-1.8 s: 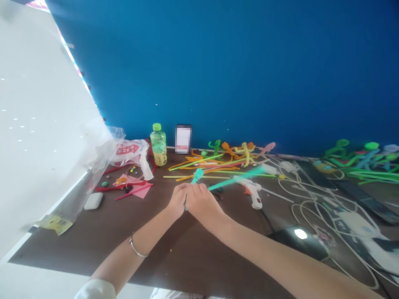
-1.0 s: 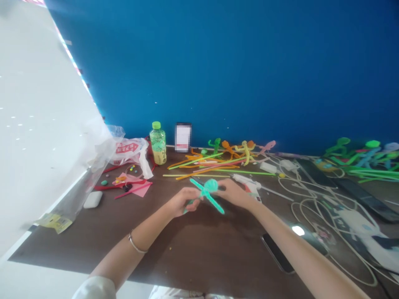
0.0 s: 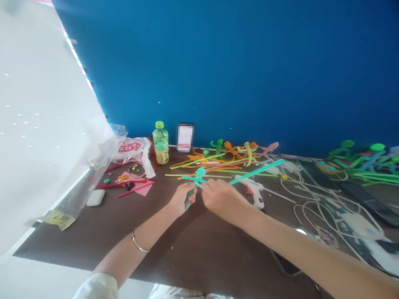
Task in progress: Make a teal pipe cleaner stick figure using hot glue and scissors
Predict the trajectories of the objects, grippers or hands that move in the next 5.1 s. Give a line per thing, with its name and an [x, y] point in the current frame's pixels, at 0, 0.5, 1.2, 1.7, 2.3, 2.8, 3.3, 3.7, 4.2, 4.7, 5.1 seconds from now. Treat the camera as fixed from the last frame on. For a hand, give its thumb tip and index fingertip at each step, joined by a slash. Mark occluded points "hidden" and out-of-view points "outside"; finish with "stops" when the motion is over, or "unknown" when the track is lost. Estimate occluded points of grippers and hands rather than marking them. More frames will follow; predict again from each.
teal pipe cleaner stick figure: [198, 180] [201, 181] [207, 191] [212, 195] [199, 183] [208, 191] [204, 188] [202, 186] [205, 177] [200, 168] [202, 167]
left hand: [196, 184]/[195, 187] [199, 183]/[195, 186] [205, 190]/[200, 196] [205, 194]/[207, 197] [195, 183]/[193, 190] [204, 193]/[200, 196] [204, 194]/[201, 197] [203, 192]/[201, 194] [204, 180]/[204, 181] [204, 174]/[204, 174] [204, 173]/[204, 175]
right hand: [210, 191]/[208, 197] [225, 191]/[225, 197] [221, 185]/[219, 190] [207, 181]/[203, 182] [212, 198]/[207, 202] [219, 199]/[213, 198] [210, 194]/[206, 198] [205, 190]/[202, 193] [207, 178]/[206, 182] [204, 172]/[201, 170] [207, 173]/[204, 173]

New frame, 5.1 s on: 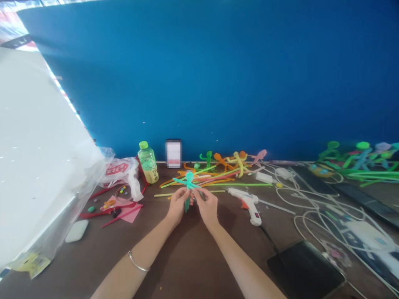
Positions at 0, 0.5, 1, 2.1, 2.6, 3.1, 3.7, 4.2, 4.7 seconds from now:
teal pipe cleaner stick figure: [189, 184] [190, 185] [190, 187] [193, 194] [195, 191] [191, 190] [193, 194] [194, 190] [192, 189]
left hand: [191, 190]/[192, 193] [190, 190]/[189, 187] [191, 190]/[192, 194] [193, 200]/[192, 200] [196, 195]/[196, 195] [192, 194]/[192, 195] [190, 198]/[187, 203] [193, 191]/[194, 196] [195, 196]/[194, 193]
right hand: [195, 190]/[193, 189] [195, 192]/[193, 191] [196, 192]/[193, 190] [198, 196]/[197, 198] [196, 193]/[198, 198] [197, 195]/[196, 196] [195, 198]/[193, 201] [196, 192]/[194, 192] [195, 193]/[194, 190]

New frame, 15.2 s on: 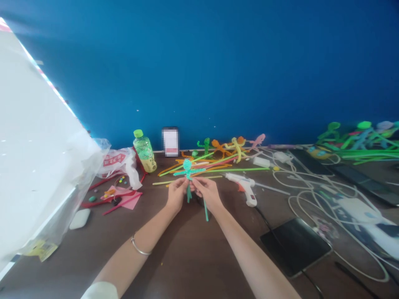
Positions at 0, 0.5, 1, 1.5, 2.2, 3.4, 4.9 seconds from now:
left hand: [190, 180]/[191, 179] [192, 187]/[191, 184] [193, 183]/[192, 182] [190, 180]/[191, 180] [187, 184]/[184, 185] [191, 181]/[192, 180] [190, 184]/[191, 181]

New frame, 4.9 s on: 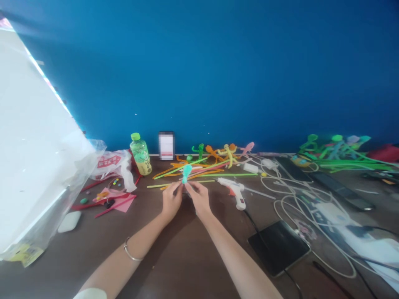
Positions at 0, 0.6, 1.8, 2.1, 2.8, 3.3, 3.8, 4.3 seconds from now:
left hand: [184, 187]/[184, 184] [183, 189]/[181, 190] [181, 184]/[183, 188] [183, 186]/[182, 188] [186, 191]/[186, 192] [183, 184]/[185, 187] [184, 187]/[183, 189] [185, 187]/[188, 191]
right hand: [186, 184]/[184, 183] [186, 185]/[184, 186] [185, 186]/[183, 184] [188, 184]/[186, 183] [188, 187]/[188, 189] [185, 184]/[183, 184] [188, 185]/[185, 186] [189, 184]/[188, 190]

